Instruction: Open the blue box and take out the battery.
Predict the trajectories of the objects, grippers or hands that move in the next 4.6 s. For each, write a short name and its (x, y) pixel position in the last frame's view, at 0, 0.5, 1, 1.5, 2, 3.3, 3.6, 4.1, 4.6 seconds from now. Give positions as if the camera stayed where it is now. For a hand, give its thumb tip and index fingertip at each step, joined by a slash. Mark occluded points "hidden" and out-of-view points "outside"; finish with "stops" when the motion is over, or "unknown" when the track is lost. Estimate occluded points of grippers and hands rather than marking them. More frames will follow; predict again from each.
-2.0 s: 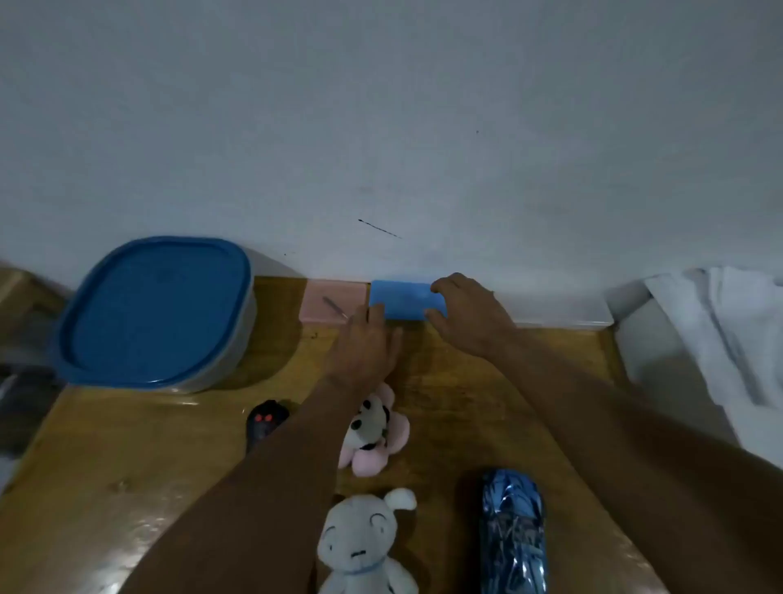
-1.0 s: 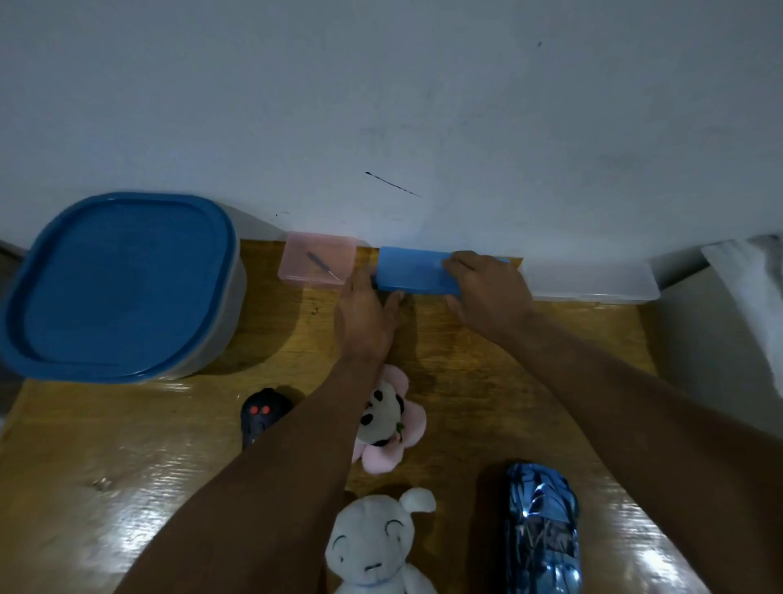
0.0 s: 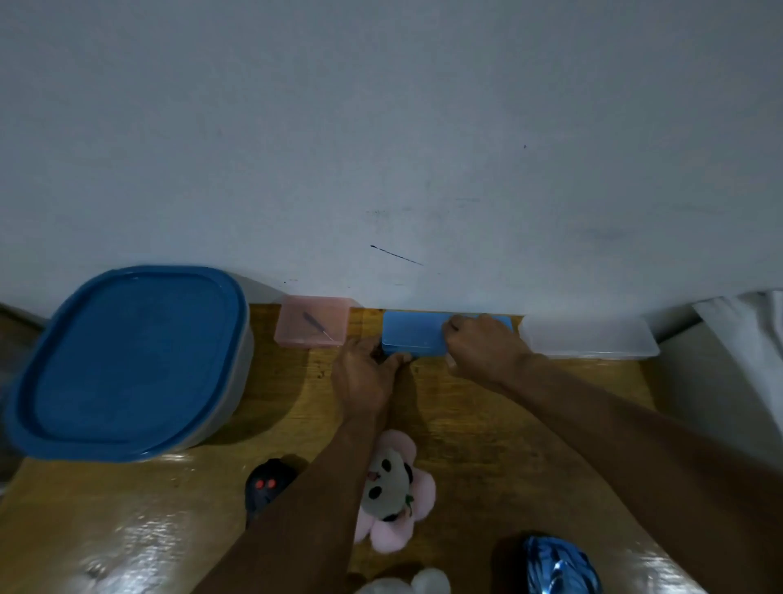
bunch of three blue and white batteries: hidden (452, 361) (452, 361) hidden hidden (456, 445) (454, 438) (462, 441) (462, 441)
right hand: (453, 345)/(450, 326) (455, 313)/(454, 313) (467, 319)/(460, 299) (422, 358)/(424, 354) (424, 348)/(437, 362) (432, 434)/(438, 416) (434, 424)/(437, 418) (459, 379)/(459, 377) (502, 322)/(496, 302)

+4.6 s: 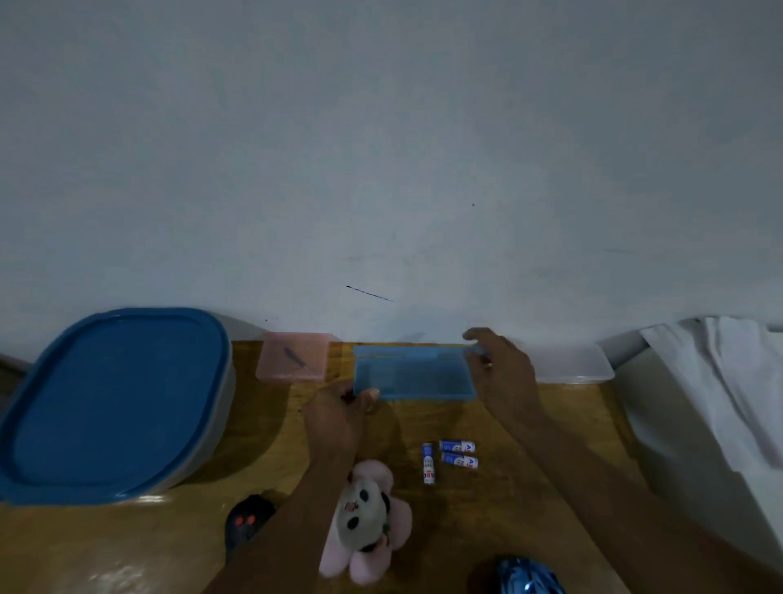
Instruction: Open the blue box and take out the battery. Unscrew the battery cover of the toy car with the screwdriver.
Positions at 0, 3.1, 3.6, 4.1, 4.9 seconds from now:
small pink plastic box: (294, 356) (296, 364) (303, 367) (309, 363) (300, 355)
small black screwdriver: (296, 358) (296, 358) (296, 358) (296, 358) (290, 375)
left hand: (374, 384)/(367, 377) (276, 394)/(286, 390) (278, 387)/(288, 382) (270, 393)/(286, 390) (268, 386)/(282, 389)
right hand: (470, 352)/(465, 333) (295, 383)/(317, 374) (322, 372)/(316, 358) (328, 316)/(339, 322) (306, 368)/(311, 369)

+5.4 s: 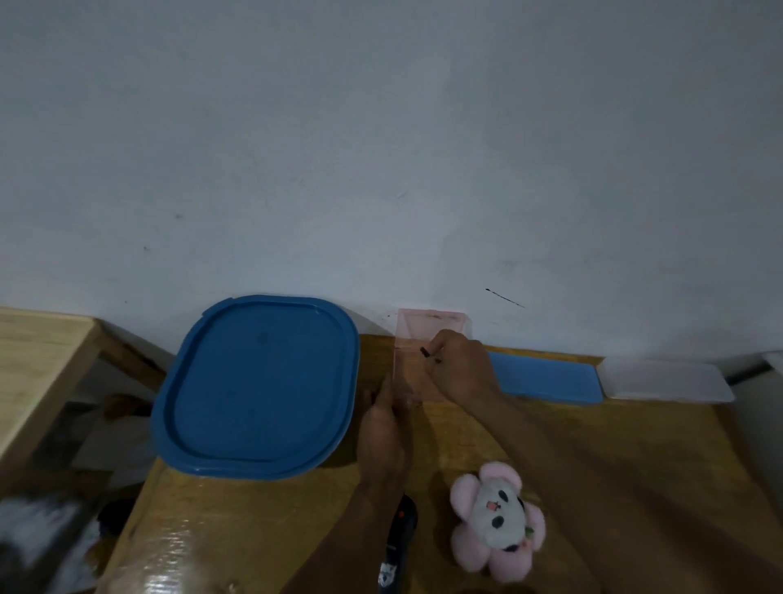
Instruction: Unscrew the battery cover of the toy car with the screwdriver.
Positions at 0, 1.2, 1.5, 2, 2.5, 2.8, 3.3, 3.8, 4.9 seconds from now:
small black screwdriver: (427, 354) outside outside outside outside outside outside outside outside
shiny blue toy car: outside outside outside (609, 570) (603, 580) outside (624, 593) outside (760, 575)
left hand: (398, 399)/(389, 371) outside outside outside outside outside outside outside outside
right hand: (428, 358)/(430, 349) outside outside outside outside outside outside outside outside

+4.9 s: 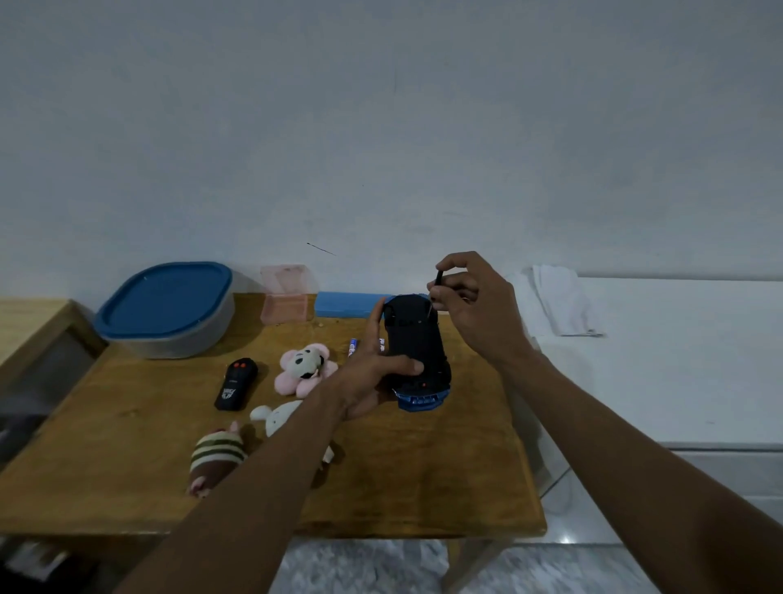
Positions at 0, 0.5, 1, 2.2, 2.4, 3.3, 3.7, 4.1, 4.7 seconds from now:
small black screwdriver: (436, 287) (430, 286) (427, 288) (435, 284) (432, 285) (437, 284) (427, 279) (425, 281) (421, 278)
right hand: (438, 288)/(440, 270) (435, 284)/(437, 267) (433, 284)/(436, 267) (427, 286)/(426, 271) (427, 286)/(423, 269) (422, 284)/(421, 266) (423, 286)/(427, 272) (421, 285)/(422, 272) (416, 275)/(409, 259)

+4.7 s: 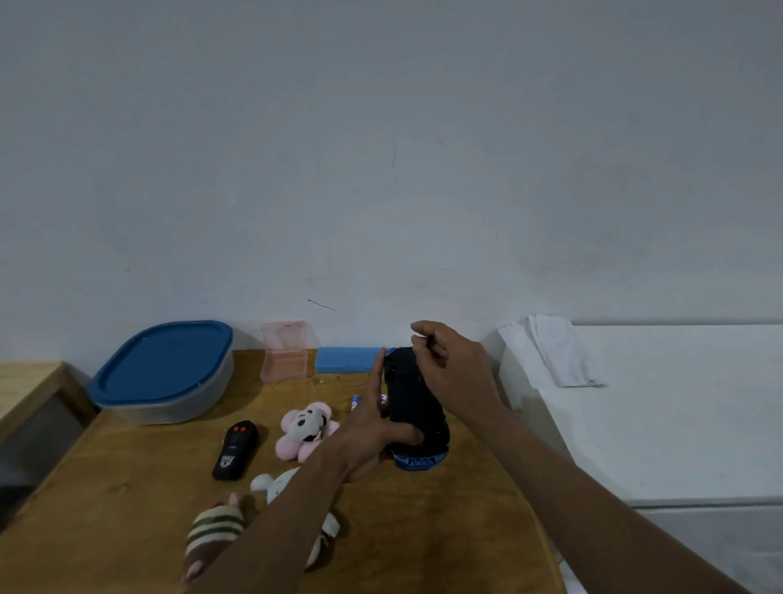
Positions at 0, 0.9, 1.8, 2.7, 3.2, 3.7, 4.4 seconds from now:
small black screwdriver: (429, 343) (346, 396) (419, 426) (510, 527) (519, 555) stops
shiny blue toy car: (415, 408) (388, 419) (367, 464) (439, 496) (426, 485) (368, 470) (360, 497)
black battery cover: (414, 400) hidden (374, 459) (437, 496) (425, 485) (371, 463) (368, 487)
left hand: (418, 441)/(393, 352) (392, 444)/(368, 356) (365, 500)/(352, 407) (439, 534)/(422, 443) (428, 527)/(408, 433) (370, 513)/(356, 411) (360, 542)/(349, 434)
right hand: (423, 338)/(415, 322) (384, 381)/(374, 367) (426, 436)/(424, 397) (514, 539)/(516, 538) (497, 487)/(502, 496) (375, 452)/(362, 429) (385, 476)/(355, 453)

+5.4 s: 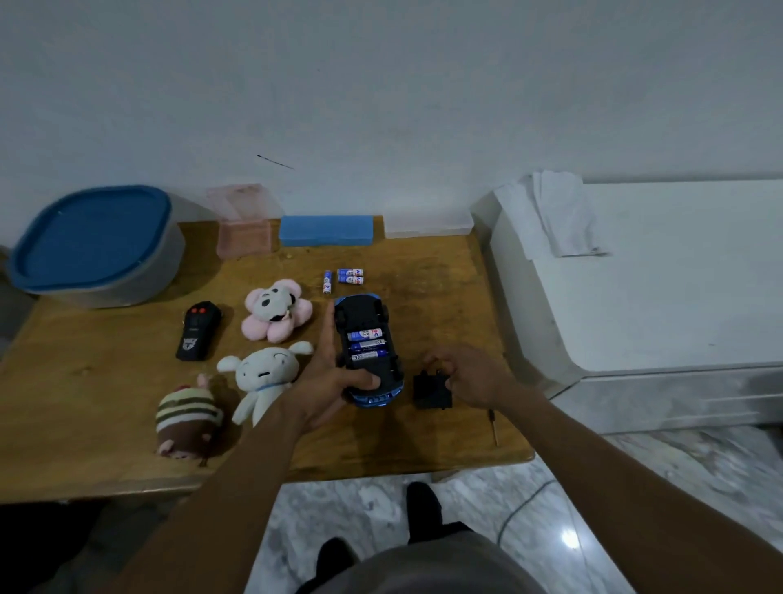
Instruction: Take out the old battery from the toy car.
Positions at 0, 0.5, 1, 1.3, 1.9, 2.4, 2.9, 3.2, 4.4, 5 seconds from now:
shiny blue toy car: (368, 349) (370, 352) (357, 355) (355, 361) (344, 365) (372, 348) (390, 341) (390, 352) (367, 350) (344, 330)
blue and white AA battery: (365, 334) (367, 337) (357, 339) (355, 345) (345, 347) (367, 328) (449, 311) (444, 315) (422, 332) hidden
dark blue AA battery: (367, 345) (369, 348) (358, 350) (356, 355) (346, 359) (373, 342) (390, 335) (386, 344) (433, 316) hidden
left hand: (375, 391)/(348, 300) (376, 392)/(346, 306) (362, 398)/(341, 306) (355, 407)/(342, 308) (353, 412)/(321, 309) (381, 393)/(349, 290) (396, 385)/(368, 288) (388, 394)/(377, 294) (360, 392)/(356, 295) (359, 367)/(311, 277)
right hand: (460, 382)/(427, 365) (449, 386)/(421, 362) (439, 384)/(429, 356) (390, 335)/(385, 331) (363, 338)/(365, 349) (377, 320)/(390, 323) (449, 284)/(442, 272) (399, 335)/(378, 329) (423, 277)/(416, 289) (367, 322)/(370, 332)

